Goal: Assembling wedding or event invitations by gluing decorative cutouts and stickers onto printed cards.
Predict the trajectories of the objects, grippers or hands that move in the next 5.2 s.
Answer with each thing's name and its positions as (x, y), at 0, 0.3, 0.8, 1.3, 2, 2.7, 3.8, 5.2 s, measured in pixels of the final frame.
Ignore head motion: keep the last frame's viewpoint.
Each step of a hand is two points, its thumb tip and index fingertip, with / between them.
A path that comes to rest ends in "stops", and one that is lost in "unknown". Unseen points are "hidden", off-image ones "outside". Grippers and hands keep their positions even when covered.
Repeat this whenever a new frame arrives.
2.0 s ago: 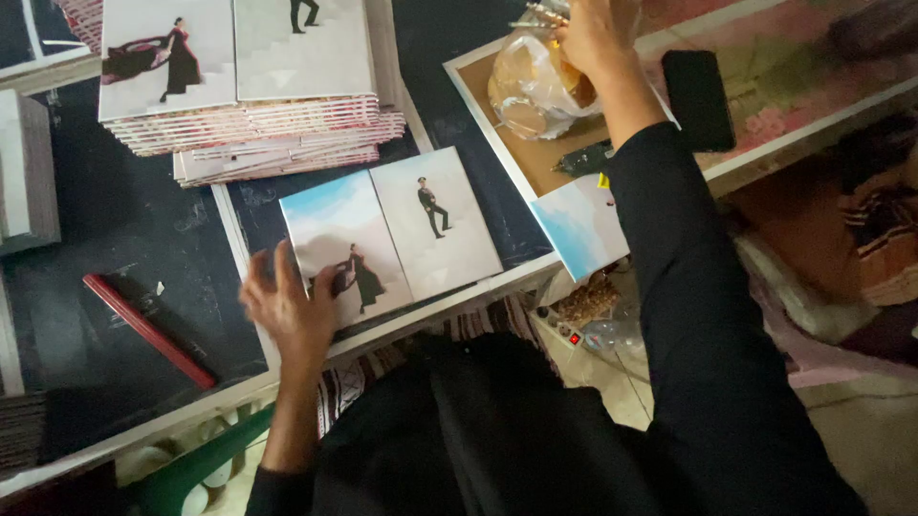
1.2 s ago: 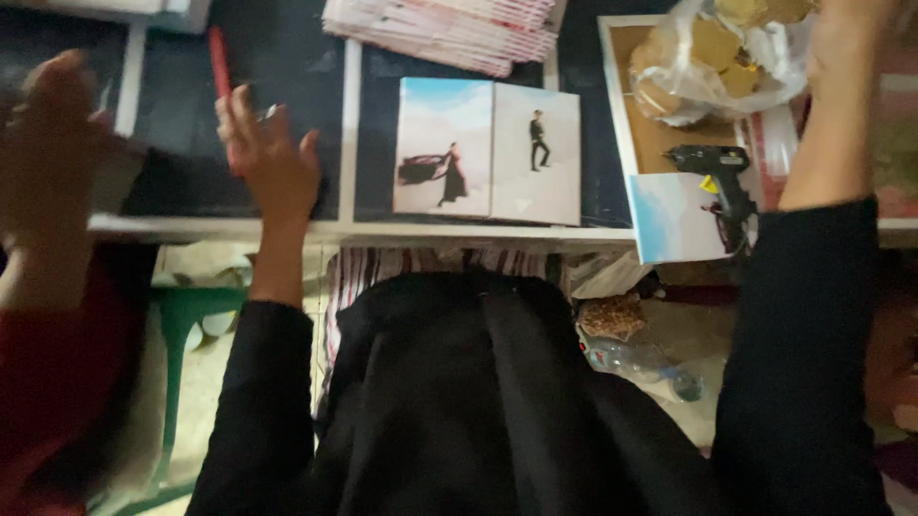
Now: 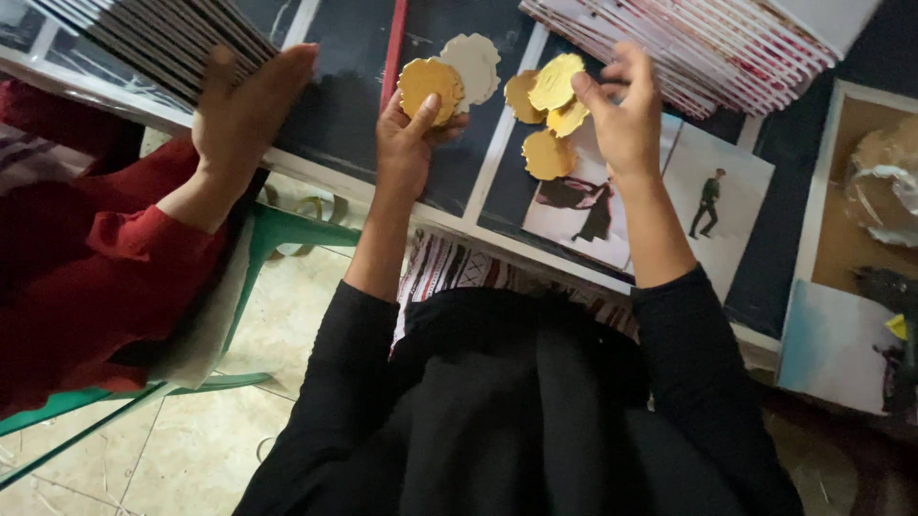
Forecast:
bunch of gold scalloped seals: (432, 90) (387, 88) (370, 89) (383, 89) (563, 91) (590, 80) stops
bunch of gold scalloped seals: hidden hidden hidden hidden hidden hidden outside (702, 210)
gold scalloped seal: (546, 155) (538, 153) (471, 138) (471, 138) (471, 138) hidden hidden hidden
left hand: (433, 96)/(435, 79) (409, 95)/(416, 81) (393, 96)/(398, 79) (409, 99)/(414, 84) (430, 96)/(431, 77) (495, 120)/(476, 66) (545, 113)/(554, 74) (700, 203)/(716, 204)
right hand: (578, 83)/(595, 57) (524, 183)/(554, 138) (529, 128)/(549, 89) (498, 150)/(510, 122) outside (619, 124)/(609, 108) outside (726, 221)/(717, 216)

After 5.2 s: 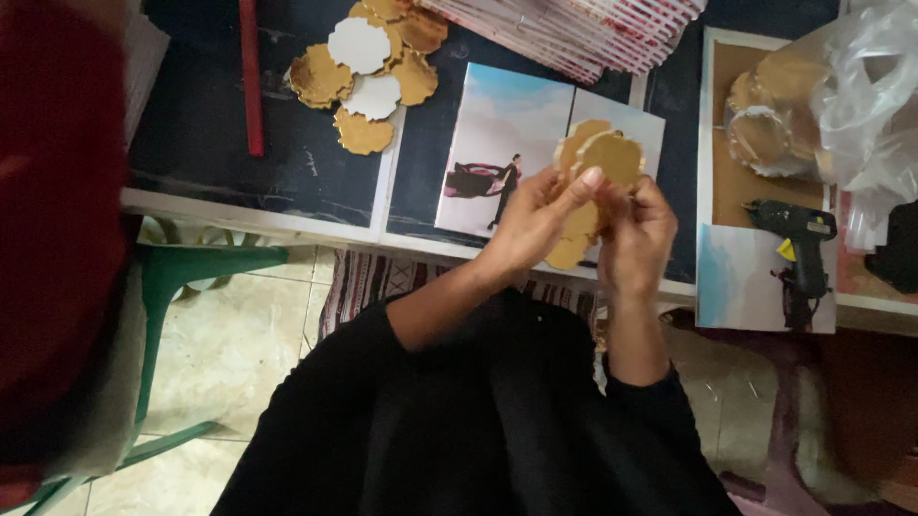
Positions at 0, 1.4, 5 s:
bunch of gold scalloped seals: (591, 179) (366, 59) (354, 81)
left hand: (582, 174)/(603, 170) (415, 113)/(392, 63) (388, 136)/(397, 110)
right hand: (614, 185)/(608, 181) outside (791, 235)/(826, 225)

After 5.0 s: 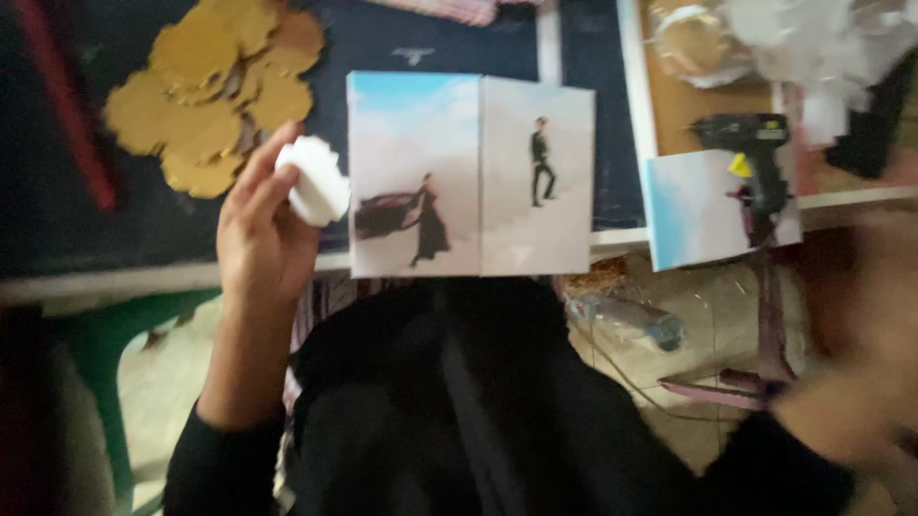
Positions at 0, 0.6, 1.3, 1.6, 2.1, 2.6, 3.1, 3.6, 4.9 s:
black hot glue gun: (752, 145) (766, 170) (590, 211) (602, 196) (612, 223) (622, 201) (713, 153) (734, 151) (742, 150)
gold scalloped seal with white back: (316, 181) (448, 215) (461, 237) (465, 253) (460, 250) (467, 257) (507, 246) (492, 235) (507, 237)
left hand: (289, 168)/(296, 124) (435, 200)/(441, 191) (443, 208)/(460, 214) (453, 218)/(470, 228) (443, 215)/(463, 226) (456, 223)/(467, 231) (479, 244)/(493, 258) (474, 238)/(474, 251) (479, 240)/(487, 247)
right hand: (797, 204)/(839, 184) (732, 204)/(771, 196) (551, 226)/(592, 186) (567, 213)/(614, 167) (590, 230)/(627, 188) (618, 206)/(640, 176) (669, 184)/(698, 162) (717, 190)/(778, 167) (720, 203)/(781, 171)

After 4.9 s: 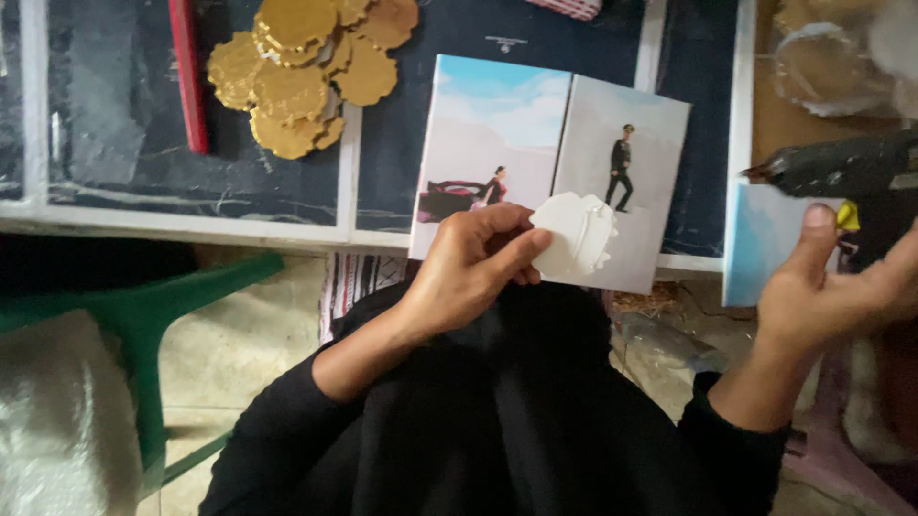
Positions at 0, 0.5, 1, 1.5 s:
black hot glue gun: (858, 172) (866, 200) stops
gold scalloped seal with white back: (574, 236) (615, 254) (590, 178) (568, 176)
left hand: (543, 236)/(548, 244) (574, 246)/(581, 264) (506, 201)/(505, 150) (525, 242)/(554, 179)
right hand: (812, 228)/(900, 202) (741, 234)/(740, 217) (615, 170)/(618, 155) (584, 163)/(589, 149)

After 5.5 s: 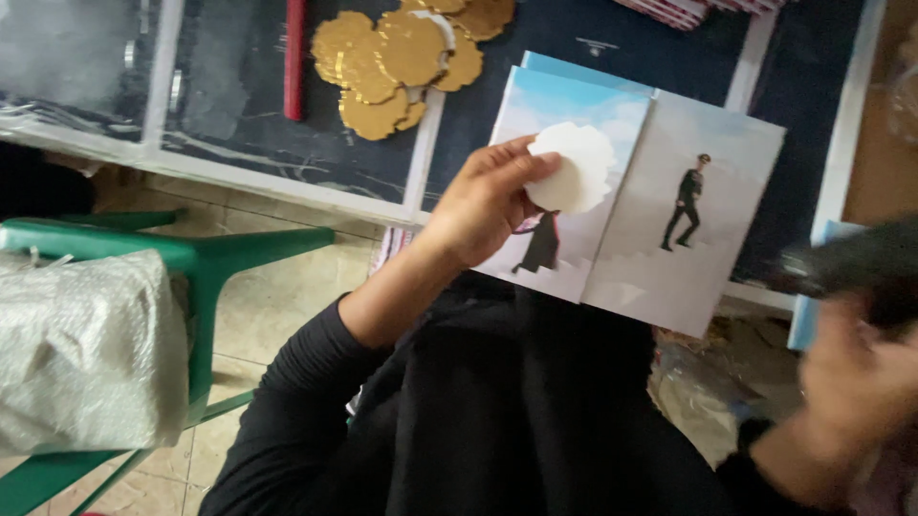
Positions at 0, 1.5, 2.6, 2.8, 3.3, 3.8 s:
black hot glue gun: hidden (805, 291) outside stops
gold scalloped seal with white back: (571, 168) (631, 236) (682, 263) (685, 285) (635, 208) (620, 208)
left hand: (546, 158)/(575, 139) (619, 221)/(614, 255) (639, 247)/(665, 259) (639, 259)/(663, 273) (594, 272)/(607, 185) (589, 296)/(610, 204)

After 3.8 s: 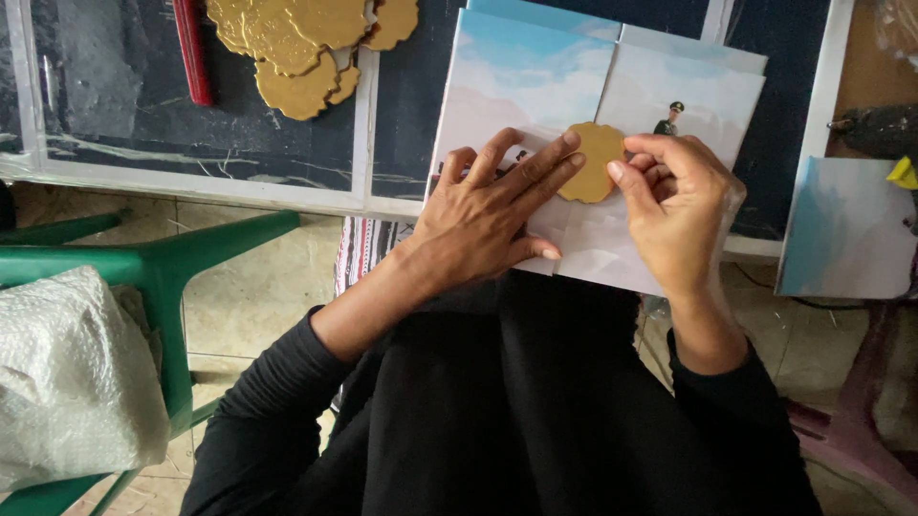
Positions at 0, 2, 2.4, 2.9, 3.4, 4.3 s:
black hot glue gun: (889, 135) (889, 135) (889, 135) (889, 135) (889, 135) outside
translucent glue stick: hidden hidden hidden hidden (615, 171) outside
left hand: (564, 262)/(578, 159) (595, 208)/(621, 119) (604, 203)/(629, 115) (720, 278)/(754, 173) (735, 235)/(754, 220) outside

